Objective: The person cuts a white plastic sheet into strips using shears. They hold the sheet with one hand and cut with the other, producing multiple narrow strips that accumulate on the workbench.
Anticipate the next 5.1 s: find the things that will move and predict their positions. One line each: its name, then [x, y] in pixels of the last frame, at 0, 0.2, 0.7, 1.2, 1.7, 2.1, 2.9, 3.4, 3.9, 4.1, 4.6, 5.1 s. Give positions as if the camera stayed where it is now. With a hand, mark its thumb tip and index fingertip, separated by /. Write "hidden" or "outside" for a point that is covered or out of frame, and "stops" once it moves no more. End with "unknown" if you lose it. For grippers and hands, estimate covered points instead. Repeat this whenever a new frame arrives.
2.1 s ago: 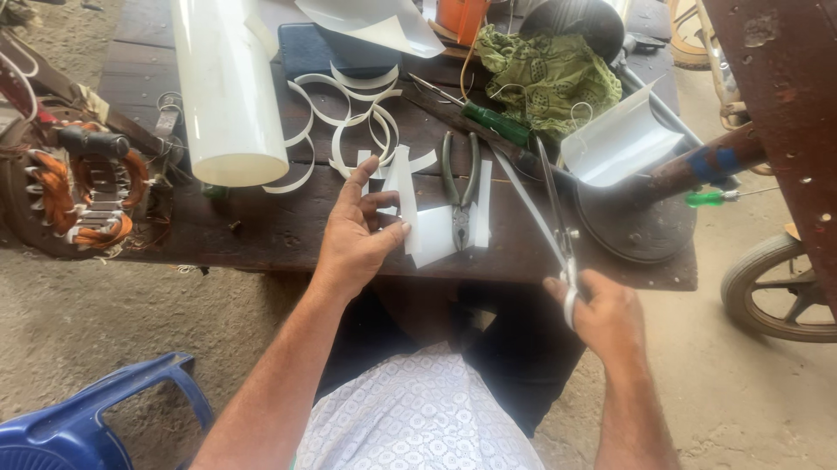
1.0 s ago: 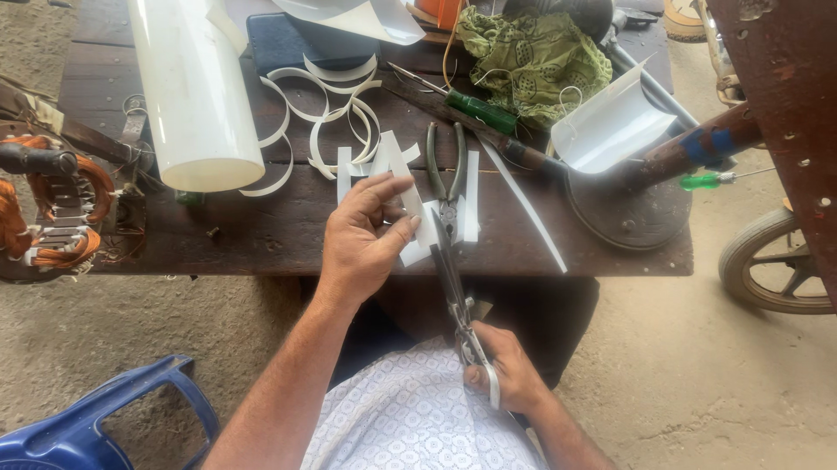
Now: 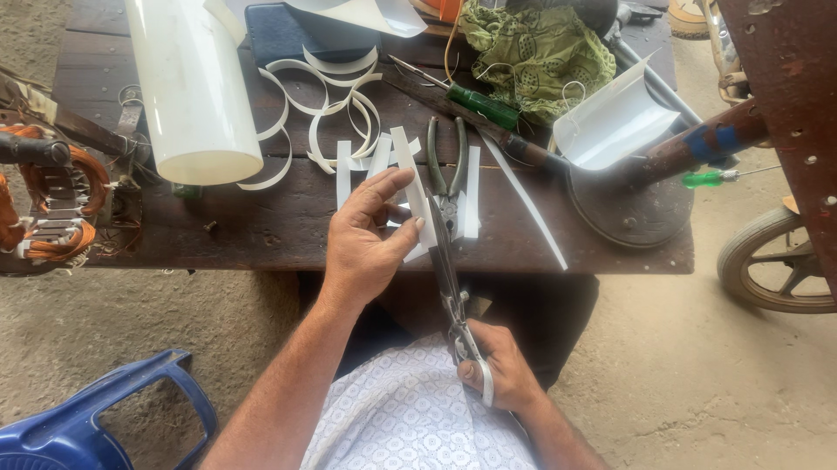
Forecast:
large metal shears: [454, 303] [453, 303] [454, 305] [453, 301] [452, 304] [457, 298] [467, 293] [479, 281] [558, 214] [535, 208] stops
narrow white plastic strip: [413, 187] [413, 186] [415, 183] [420, 189] [425, 194] [434, 207] [452, 227] [444, 224] [396, 178] stops
narrow white plastic strip: [472, 192] [472, 192] [472, 192] [472, 192] [472, 192] [472, 192] [472, 192] [472, 192] [472, 192] [472, 192] [501, 176] [466, 224]
left hand: [417, 226]/[410, 179] [418, 225]/[410, 176] [417, 224]/[411, 176] [419, 228]/[416, 182] [421, 232]/[418, 185] [428, 244]/[427, 199] [446, 262]/[447, 219] [435, 259]/[436, 218] [414, 221]/[406, 177] [476, 247]/[474, 195] [488, 211]/[481, 207] [440, 186]/[445, 183]
right hand: [463, 369]/[465, 362] [458, 366]/[464, 362] [454, 366]/[461, 368] [457, 366]/[463, 361] [450, 363]/[459, 367] [453, 359]/[464, 358] [458, 355]/[464, 352] [468, 339]/[471, 346] [542, 260]/[573, 273] [530, 254]/[559, 251] [550, 267]/[559, 241] [492, 255]/[489, 239]

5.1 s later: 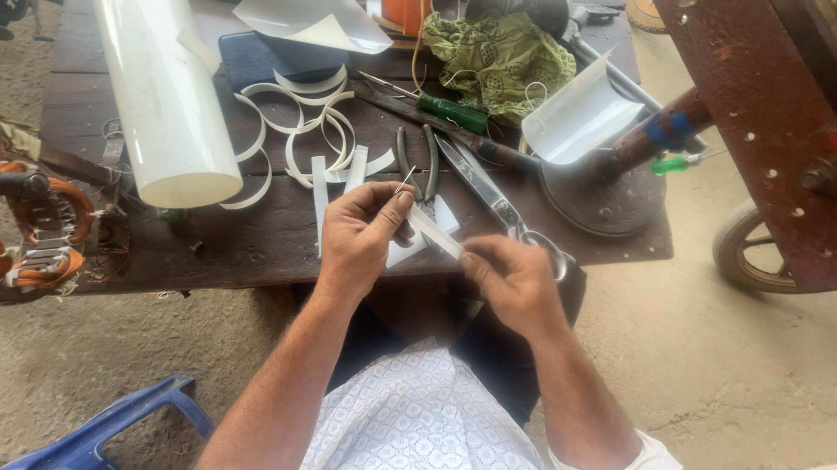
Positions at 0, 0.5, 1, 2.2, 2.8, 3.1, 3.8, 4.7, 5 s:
large metal shears: [505, 213] [505, 213] [505, 213] [514, 228] [489, 302] [466, 308] [446, 286] stops
narrow white plastic strip: [430, 230] [472, 223] [469, 236] [487, 191] [457, 197] [456, 178] [403, 151] [387, 148] [386, 150]
left hand: [405, 197]/[412, 194] [440, 293]/[437, 238] [434, 220]/[463, 232] [476, 208]/[472, 162] [429, 236]/[444, 226] [432, 230]/[437, 214] [421, 216]/[410, 184] [415, 215]/[404, 181] [411, 217]/[403, 181]
right hand: [464, 259]/[462, 245] [491, 264]/[481, 253] [486, 258]/[487, 237] [518, 289]/[532, 266] [485, 348]/[476, 352] [464, 359]/[461, 355] [444, 347]/[448, 349] [436, 343]/[445, 353] [436, 343]/[442, 355]

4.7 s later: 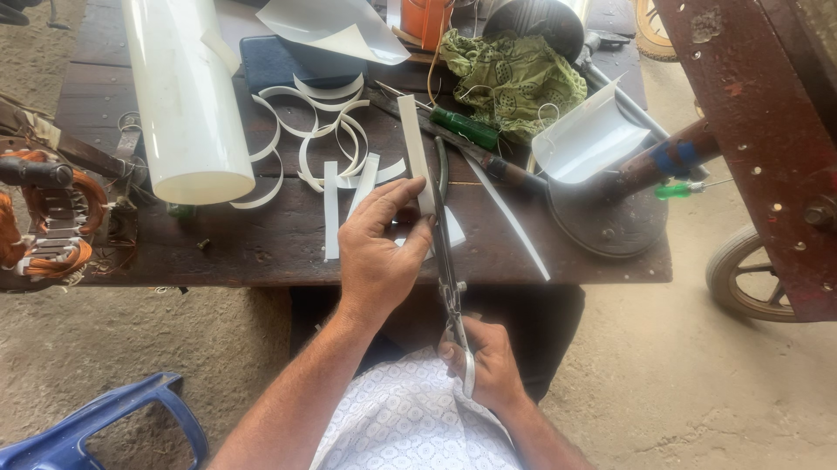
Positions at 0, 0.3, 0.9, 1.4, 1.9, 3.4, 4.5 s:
large metal shears: [451, 294] [450, 295] [450, 292] [513, 267] [523, 215] [532, 228] [532, 228]
narrow white plastic strip: [416, 154] [414, 155] [422, 174] [311, 186] [328, 198] [360, 196] [348, 214]
curved white plastic sheet: [588, 134] [588, 134] [588, 134] [588, 134] [588, 134] [592, 143] [531, 202]
large white plastic sheet: [331, 26] [331, 26] [331, 26] [331, 26] [331, 26] [331, 26] [383, 89]
left hand: [431, 220]/[422, 185] [427, 221]/[422, 186] [432, 237]/[430, 199] [314, 229]/[310, 194] [368, 249]/[356, 218] [351, 221]/[339, 192] [399, 179]/[383, 174]
right hand: [443, 348]/[449, 358] [443, 347]/[446, 360] [443, 343]/[445, 357] [501, 313]/[510, 323] [550, 260]/[548, 237] [595, 185]/[588, 181] [589, 235]/[588, 239]

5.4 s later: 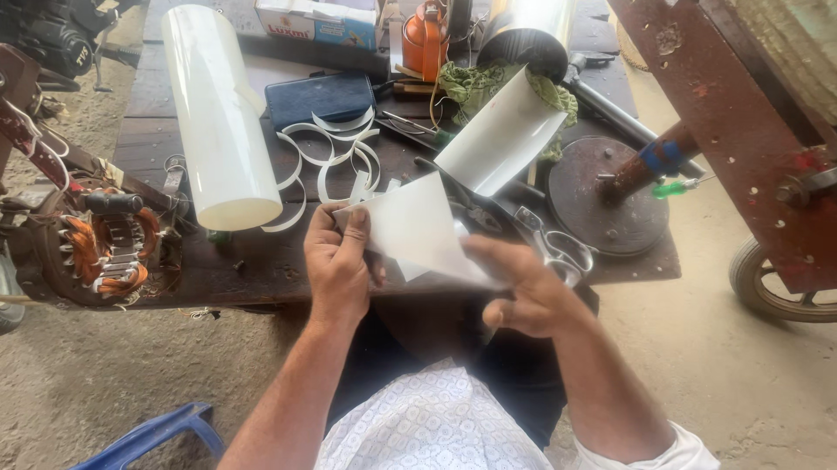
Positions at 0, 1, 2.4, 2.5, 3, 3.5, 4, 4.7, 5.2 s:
small white plastic sheet: [413, 270] [413, 270] [419, 260] [428, 266] [410, 239] [351, 230] [358, 225] [368, 214] [548, 95]
curved white plastic sheet: [416, 231] [434, 328] [348, 315] [345, 307] [357, 339] [347, 348] [347, 343] [344, 352] [353, 357]
left hand: [360, 208]/[362, 214] [394, 324]/[391, 310] [304, 329]/[304, 304] [305, 324]/[305, 300] [320, 342]/[327, 312] [317, 348]/[329, 321] stops
right hand: [470, 309]/[452, 244] [463, 308]/[448, 304] [434, 296]/[428, 269] [442, 288]/[438, 280] [426, 237]/[428, 232] [383, 240]/[365, 236] [399, 236]/[381, 233] [400, 223]/[383, 219] [574, 105]/[577, 85]

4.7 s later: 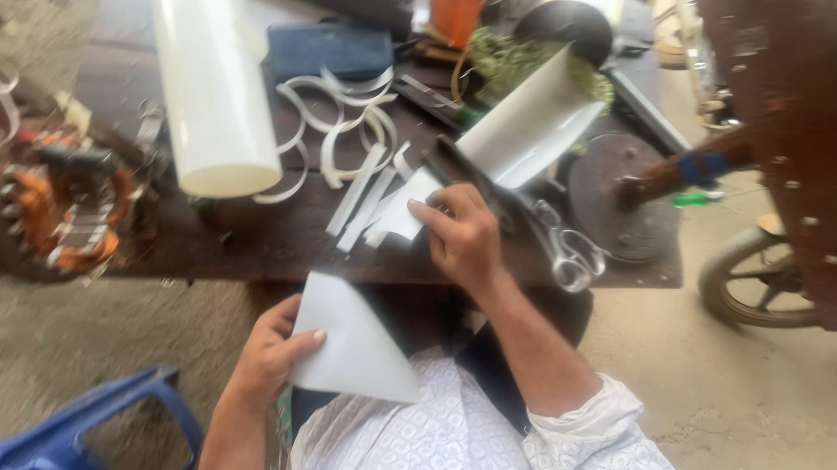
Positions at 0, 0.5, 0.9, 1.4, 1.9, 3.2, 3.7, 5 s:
dark-handled pliers: [471, 178] [471, 178] [471, 178] [495, 192] [486, 209] [522, 246] stops
narrow white plastic strip: [354, 191] [354, 191] [354, 191] [354, 191] [354, 191] [379, 162] [382, 195] outside
small white plastic sheet: [408, 206] [610, 99] [525, 61] [527, 79] stops
curved white plastic sheet: [347, 342] [353, 345] [378, 343] [406, 269] [447, 265] [464, 254] [470, 276] [470, 276]
left hand: [321, 336]/[332, 304] [320, 335]/[324, 297] [343, 334]/[351, 294] [357, 280]/[346, 242] [412, 285]/[385, 255] [392, 216]/[383, 181] [383, 210]/[380, 187] [775, 103]/[796, 69]
right hand: [425, 212]/[409, 206] [633, 109]/[641, 87] [552, 25]/[538, 27] [503, 189]/[510, 171] [474, 222]/[496, 192] [463, 310]/[477, 281] [479, 330]/[488, 315] outside

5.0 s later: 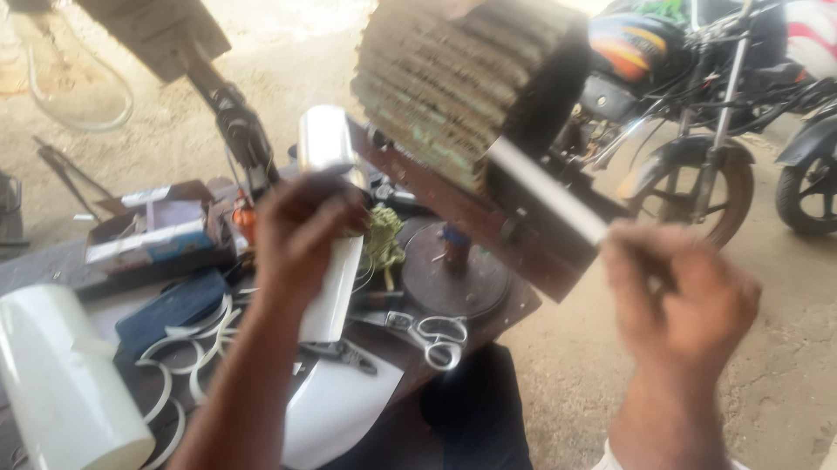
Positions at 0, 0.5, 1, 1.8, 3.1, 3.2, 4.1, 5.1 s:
narrow white plastic strip: [549, 192] [487, 158] [457, 153] [456, 150] [465, 144] [471, 138] [297, 443] [316, 437]
left hand: [348, 204]/[351, 177] [372, 105]/[376, 116] [377, 114]/[377, 123] [377, 106]/[376, 115] [352, 91]/[359, 94] [309, 111]/[316, 103] [306, 459]/[329, 454] [317, 441]/[332, 449]
right hand: [619, 236]/[623, 229] [515, 188]/[505, 171] [481, 185]/[464, 160] [492, 187]/[475, 152] [494, 167]/[476, 150] [505, 151]/[489, 145] [335, 463]/[325, 463] [342, 454]/[347, 450]

